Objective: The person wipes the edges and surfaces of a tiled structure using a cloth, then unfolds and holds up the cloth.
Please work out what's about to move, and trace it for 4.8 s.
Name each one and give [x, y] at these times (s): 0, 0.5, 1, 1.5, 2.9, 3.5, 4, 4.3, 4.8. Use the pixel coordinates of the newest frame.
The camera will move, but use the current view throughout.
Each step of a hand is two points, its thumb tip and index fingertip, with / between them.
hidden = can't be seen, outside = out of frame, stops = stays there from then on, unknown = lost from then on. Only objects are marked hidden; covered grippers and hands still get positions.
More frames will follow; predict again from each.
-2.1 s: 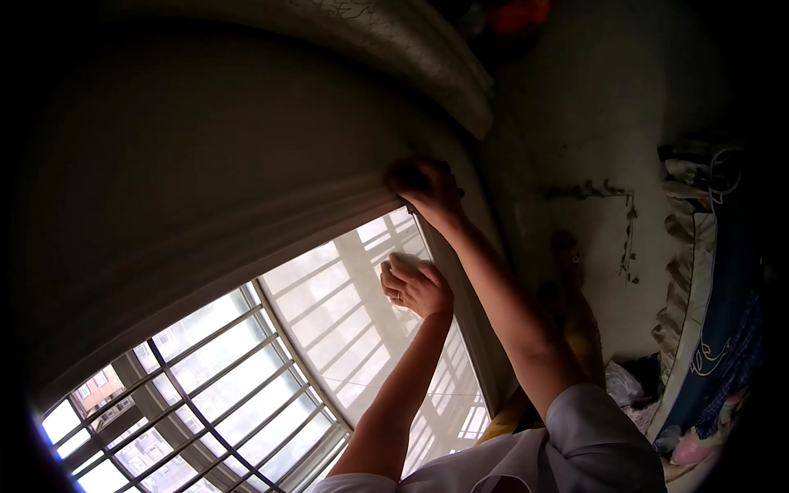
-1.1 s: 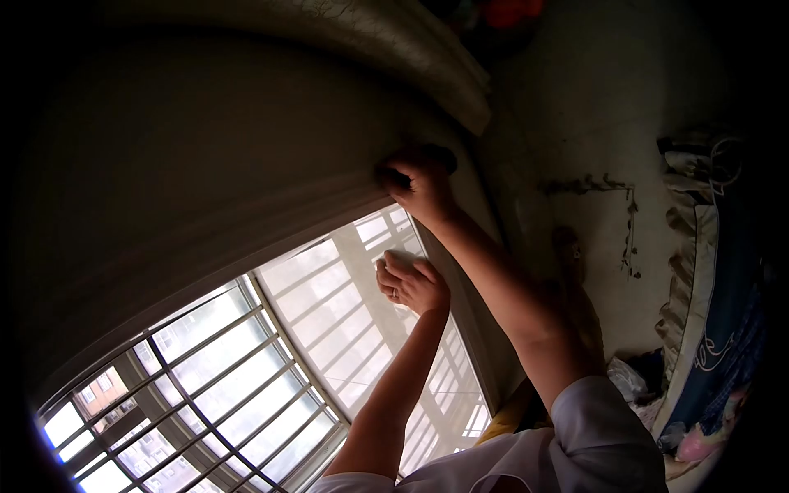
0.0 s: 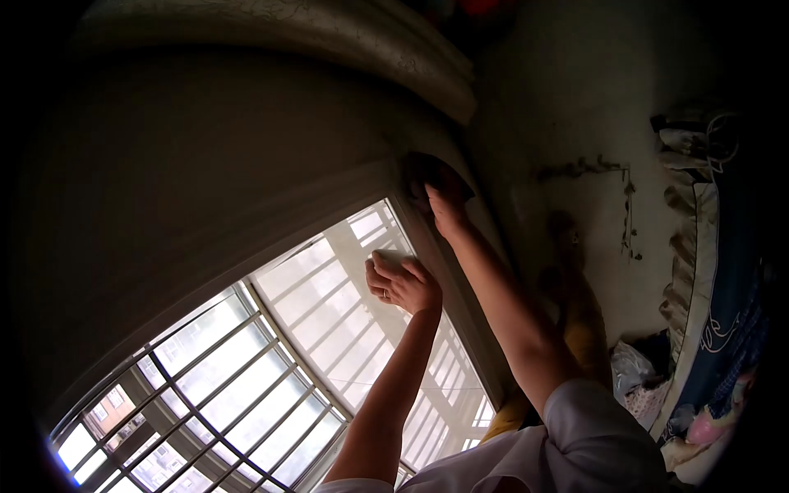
dark cloth: [429, 176] [424, 190] [436, 202] [425, 165] [411, 155] [441, 200] [431, 193] [434, 185] [421, 172]
right hand: [419, 176]/[421, 165] [415, 193]/[419, 185] [437, 201]/[435, 188] [408, 179]/[406, 177] [392, 156]/[396, 151] [420, 231]/[421, 224] [418, 216]/[423, 209] [417, 218]/[418, 209] [400, 200]/[409, 197]

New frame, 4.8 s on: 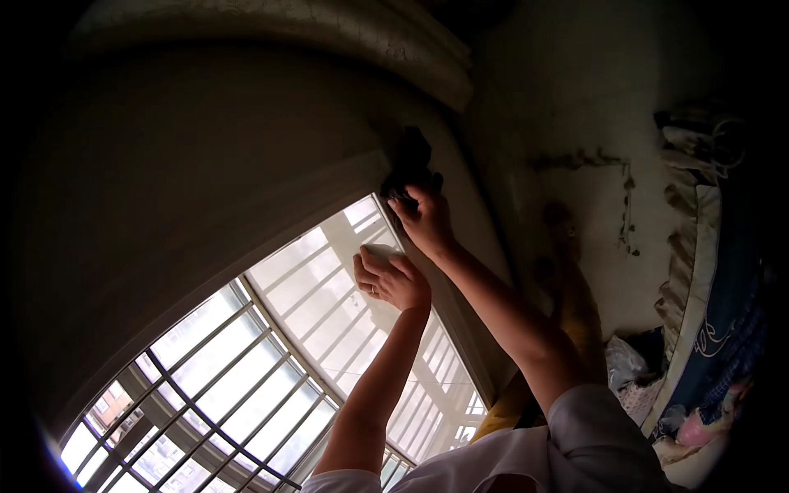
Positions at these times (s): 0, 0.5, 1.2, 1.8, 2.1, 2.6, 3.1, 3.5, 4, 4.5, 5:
dark cloth: [411, 165] [421, 182] [406, 178] [419, 185] [421, 189] [419, 182] [409, 161] [412, 168] [413, 171] [408, 163] [412, 157]
right hand: [388, 194]/[398, 190] [380, 188]/[392, 189] [412, 189]/[401, 173] [412, 207]/[410, 187] [428, 208]/[419, 193] [409, 196]/[414, 180] [391, 183]/[394, 169] [398, 192]/[395, 177] [402, 200]/[400, 191] [394, 181]/[396, 175] [397, 181]/[400, 176]

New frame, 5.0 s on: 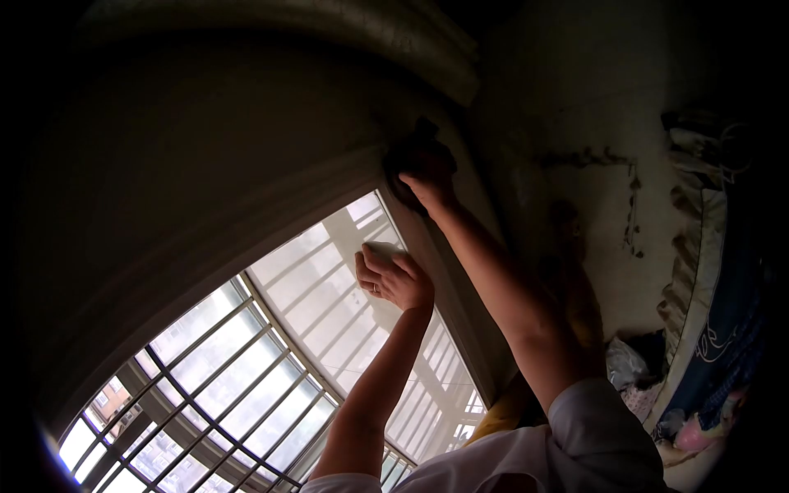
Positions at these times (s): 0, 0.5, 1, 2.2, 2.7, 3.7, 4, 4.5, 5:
dark cloth: [417, 153] [411, 153] [407, 150] [395, 159] [403, 162] [410, 154] [378, 163] [406, 144] [405, 138]
right hand: [401, 177]/[404, 172] [400, 174]/[401, 166] [393, 167]/[393, 157] [382, 193]/[383, 185] [387, 197]/[390, 189] [396, 183]/[390, 173] [366, 190]/[361, 173] [397, 169]/[397, 151] [394, 171]/[390, 150]

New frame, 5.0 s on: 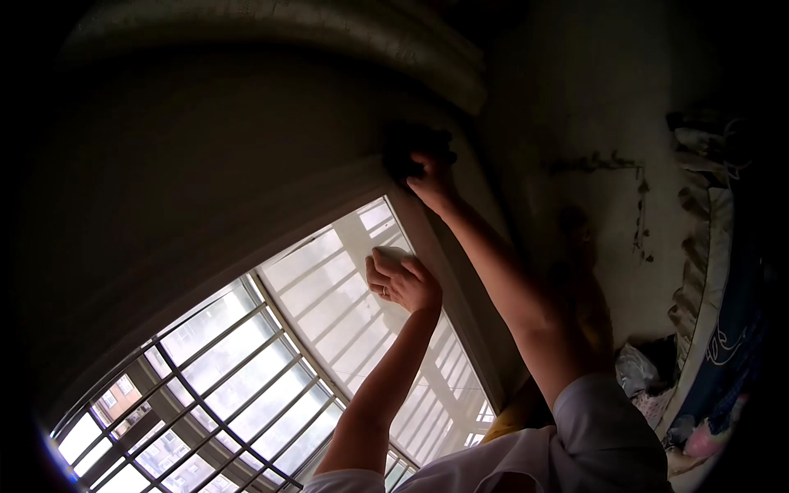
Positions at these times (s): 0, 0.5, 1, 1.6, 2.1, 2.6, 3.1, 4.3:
dark cloth: [413, 147] [429, 168] [425, 166] [434, 177] [427, 169] [410, 152] [468, 251] [440, 186]
right hand: [402, 179]/[399, 158] [423, 194]/[420, 181] [421, 210]/[417, 198] [415, 210]/[417, 201] [402, 199]/[404, 190] [396, 192]/[400, 191] [456, 294]/[452, 284] [427, 207]/[430, 203]

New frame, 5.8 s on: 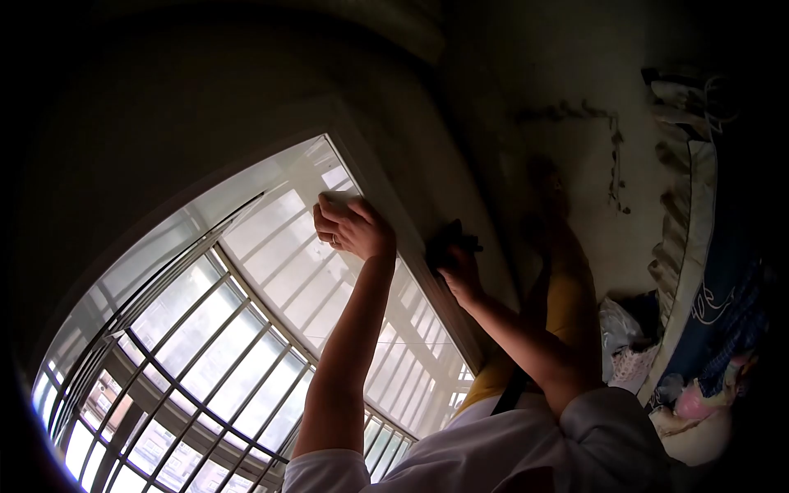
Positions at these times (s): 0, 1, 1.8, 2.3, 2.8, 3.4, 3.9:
dark cloth: [449, 244] [362, 106] [366, 104] [404, 170] [403, 151] [398, 166] [403, 163]
right hand: [435, 262]/[438, 257] [345, 118]/[353, 109] [356, 128]/[359, 117] [395, 196]/[396, 190] [395, 183]/[392, 176] [401, 194]/[397, 189] [401, 195]/[399, 188]

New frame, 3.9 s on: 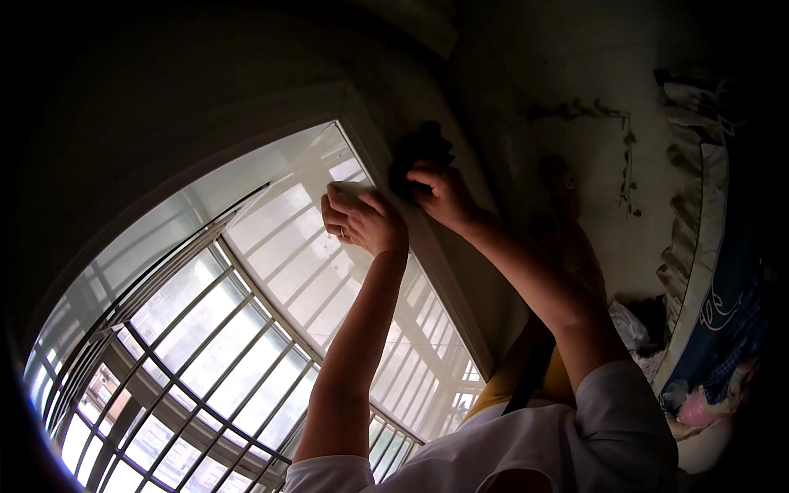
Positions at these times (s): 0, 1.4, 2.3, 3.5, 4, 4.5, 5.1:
dark cloth: [418, 154] [421, 147] [425, 156] [401, 108] [376, 95] [375, 94] [369, 85]
right hand: [414, 188]/[412, 180] [411, 175]/[406, 174] [412, 190]/[407, 182] [380, 133]/[375, 127] [370, 141]/[366, 133] [360, 114]/[359, 106] [356, 100]/[359, 86]

